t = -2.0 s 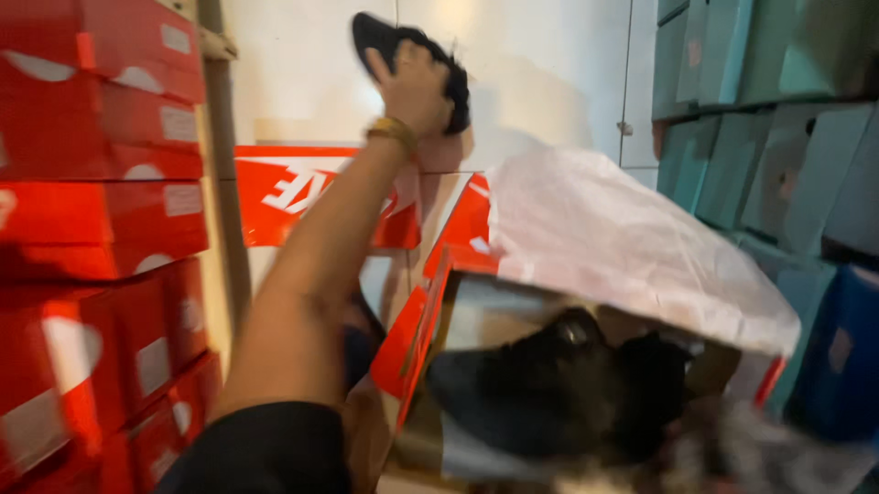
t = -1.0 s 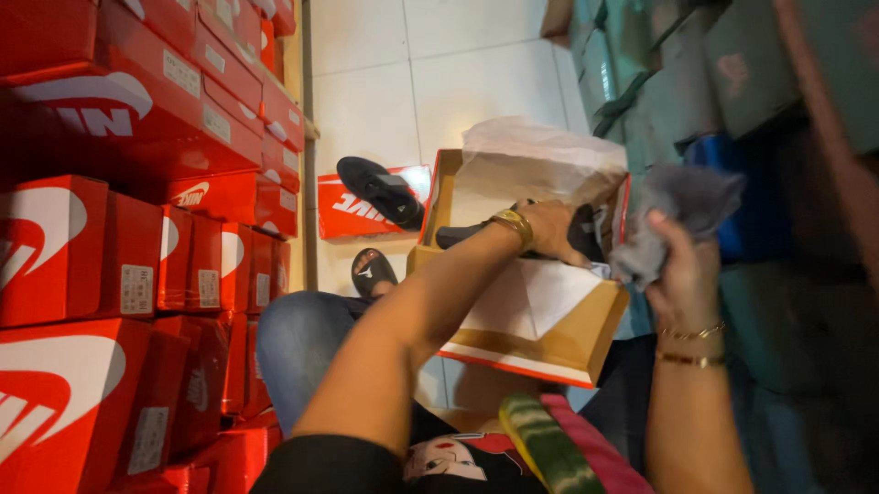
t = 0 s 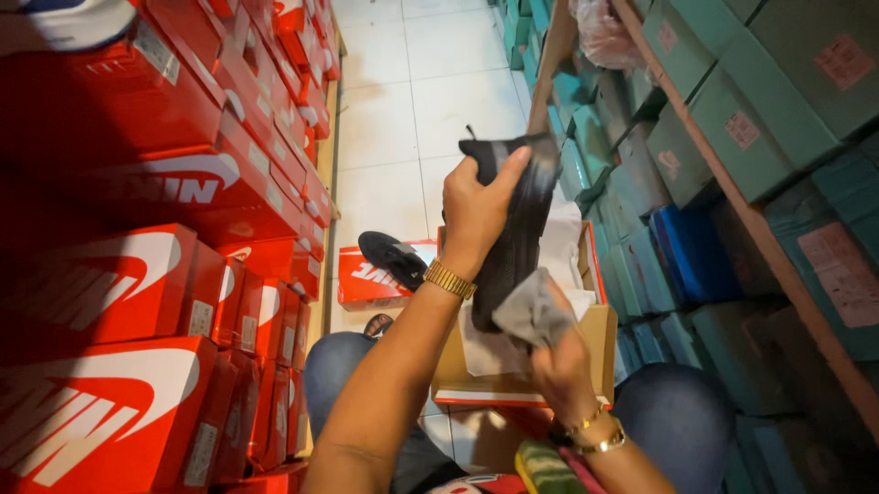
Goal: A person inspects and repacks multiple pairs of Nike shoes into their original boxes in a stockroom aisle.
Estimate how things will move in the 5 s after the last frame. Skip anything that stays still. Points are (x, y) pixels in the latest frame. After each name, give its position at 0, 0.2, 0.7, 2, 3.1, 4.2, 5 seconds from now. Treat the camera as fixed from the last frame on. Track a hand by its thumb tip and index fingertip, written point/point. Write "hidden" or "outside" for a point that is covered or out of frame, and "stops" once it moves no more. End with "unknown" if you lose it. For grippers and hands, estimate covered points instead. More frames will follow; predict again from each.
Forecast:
black sneaker: (515, 226) (529, 258) (513, 256) (426, 233) (454, 247) (481, 258) (490, 231)
gray cleaning cloth: (533, 310) (553, 238) (517, 293) (604, 270) (695, 256) (692, 264) (692, 264)
left hand: (526, 166)/(500, 195) (540, 196)/(522, 219) (532, 212)/(508, 243) (304, 198)/(316, 165) (391, 244)/(397, 251) (457, 263)/(459, 260) (490, 269)/(473, 223)
right hand: (546, 341)/(550, 299) (566, 263)/(580, 204) (542, 318)/(542, 251) (614, 291)/(605, 264) (709, 303)/(705, 274) (568, 276)/(579, 251) (571, 264)/(576, 237)

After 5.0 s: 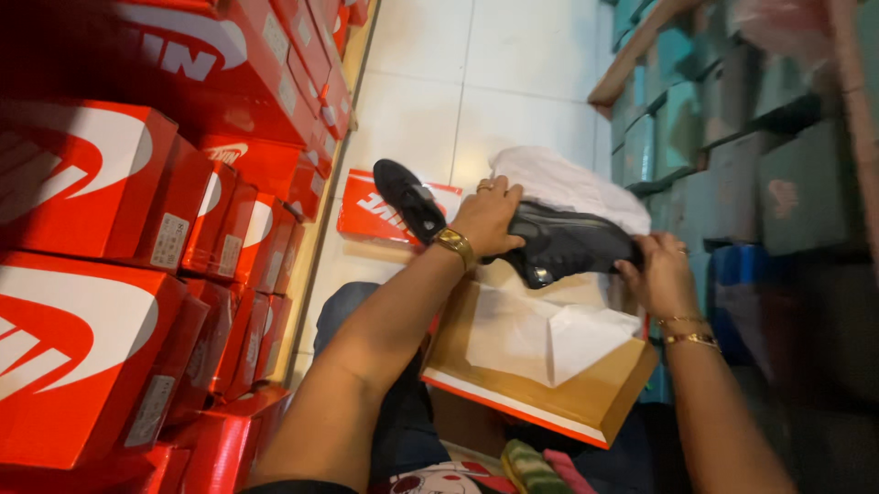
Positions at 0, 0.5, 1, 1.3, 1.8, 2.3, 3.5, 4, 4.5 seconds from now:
black sneaker: (409, 200) (407, 180) (419, 184) (393, 151) (654, 343) (817, 420) (548, 364) (554, 358) (540, 334)
black sneaker: (570, 243) (547, 199) (547, 199) (547, 199) (547, 199) (583, 349) (559, 330) stops
red Nike shoebox: (543, 322) (549, 319) (518, 372) stops
left hand: (527, 255)/(523, 195) (447, 223)/(438, 214) (436, 207)/(432, 206) (368, 184)/(373, 182) (535, 300)/(532, 304) (528, 344)/(559, 295) (521, 382)/(528, 349) (533, 376)/(526, 330) (502, 404)/(503, 347)
right hand: (616, 271)/(632, 242) (617, 278)/(633, 243) (548, 380)/(553, 343) (546, 421)/(554, 381) (667, 414)/(636, 362) (664, 407)/(769, 372) (563, 419)/(565, 363) (560, 397)/(576, 348) (540, 479)/(558, 404)

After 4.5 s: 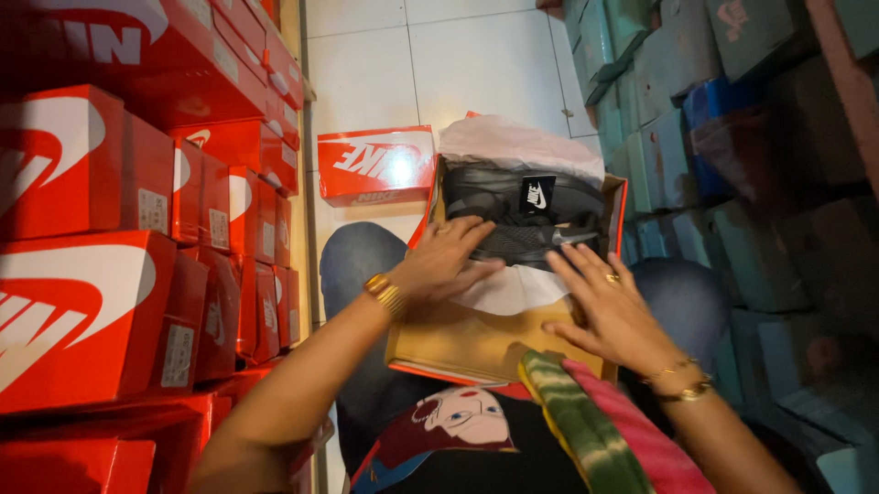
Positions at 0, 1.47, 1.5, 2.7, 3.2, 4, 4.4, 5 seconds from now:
white tissue paper: (522, 145) (518, 125) (517, 120) (519, 234) (523, 181) (514, 235) (523, 226) (532, 204)
left hand: (500, 283)/(492, 238) (478, 132)/(465, 130) (477, 134)/(467, 128) (435, 292)/(454, 277) (435, 180)/(442, 177) (422, 285)/(430, 272) (452, 223)/(439, 222) (452, 186)/(438, 194)
right hand: (553, 342)/(553, 270) (578, 159)/(587, 155) (581, 165)/(589, 159) (603, 327)/(589, 323) (521, 328)/(502, 314) (601, 328)/(583, 315) (589, 262)/(592, 261) (629, 242)/(635, 240)

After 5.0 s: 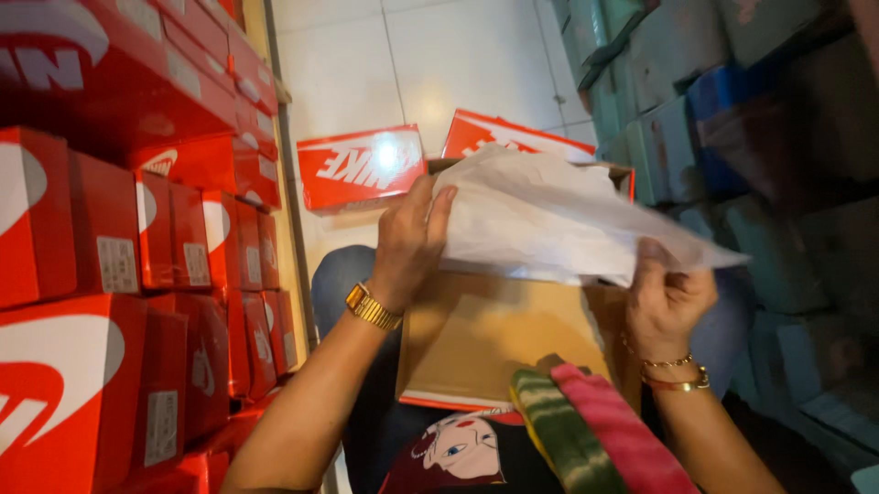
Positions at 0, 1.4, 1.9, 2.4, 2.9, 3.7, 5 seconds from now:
red Nike shoebox: (519, 285) (519, 285) (524, 241) (523, 244) (519, 245) (366, 27) hidden
white tissue paper: (543, 220) (524, 216) hidden hidden hidden hidden hidden
left hand: (451, 201)/(436, 210) (390, 332)/(420, 258) (438, 198)/(419, 199) (452, 187)/(402, 165) (463, 193)/(439, 179) outside (2, 151)/outside
right hand: (649, 252)/(654, 248) (639, 372)/(635, 322) (633, 250)/(633, 294) (606, 207)/(628, 184) (574, 207)/(605, 167) (488, 134)/(537, 52) (415, 174)/(420, 134)

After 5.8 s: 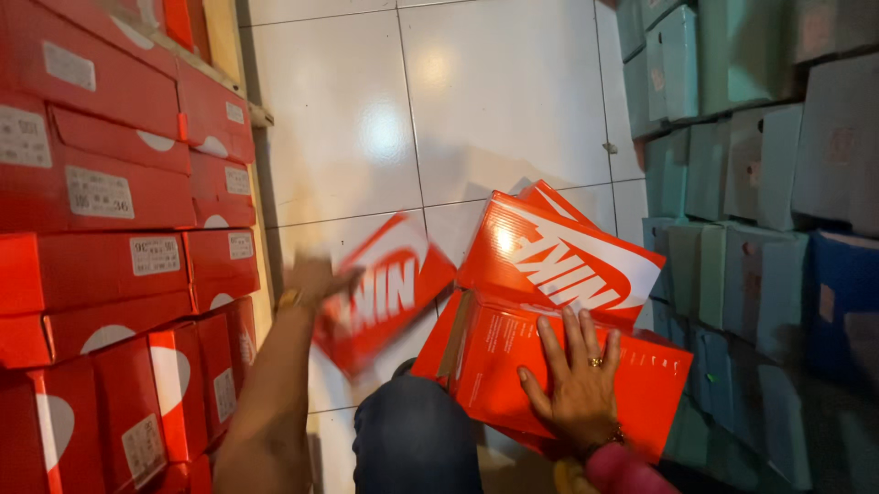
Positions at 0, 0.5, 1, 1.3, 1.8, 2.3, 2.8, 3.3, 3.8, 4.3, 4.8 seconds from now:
red Nike shoebox: (385, 292) (396, 318) (393, 318) (368, 323) (643, 470) outside outside outside stops
left hand: (374, 270)/(337, 275) (380, 350)/(348, 324) (385, 363)/(332, 339) (356, 364)/(283, 309) (571, 433)/(528, 368) outside outside outside outside outside outside
right hand: (523, 377)/(543, 327) (520, 374)/(540, 327) (517, 371)/(537, 319) (533, 365)/(540, 322) outside/(707, 432) outside outside outside outside outside outside

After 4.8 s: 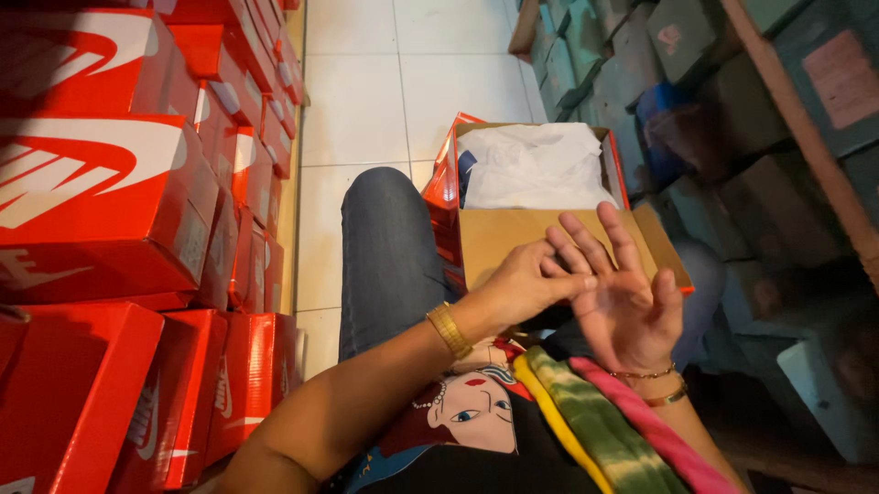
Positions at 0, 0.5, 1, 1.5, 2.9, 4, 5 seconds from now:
white tissue paper: (533, 166) (533, 166) (526, 177) (526, 167) (522, 295) stops
navy sneaker with white sole: hidden hidden hidden (473, 163) (508, 184) (571, 137) (550, 234)
left hand: (590, 294)/(577, 271) (551, 213)/(549, 183) (472, 197)/(480, 173) (469, 82)/(468, 89) (512, 132)/(482, 155) (460, 40)/(470, 46) (500, 265)/(502, 206)
right hand: (677, 281)/(604, 214) (565, 175)/(555, 169) (534, 241)/(539, 228) (558, 212)/(568, 174) (548, 159)/(562, 173) (636, 147)/(617, 133) (647, 380)/(576, 335)

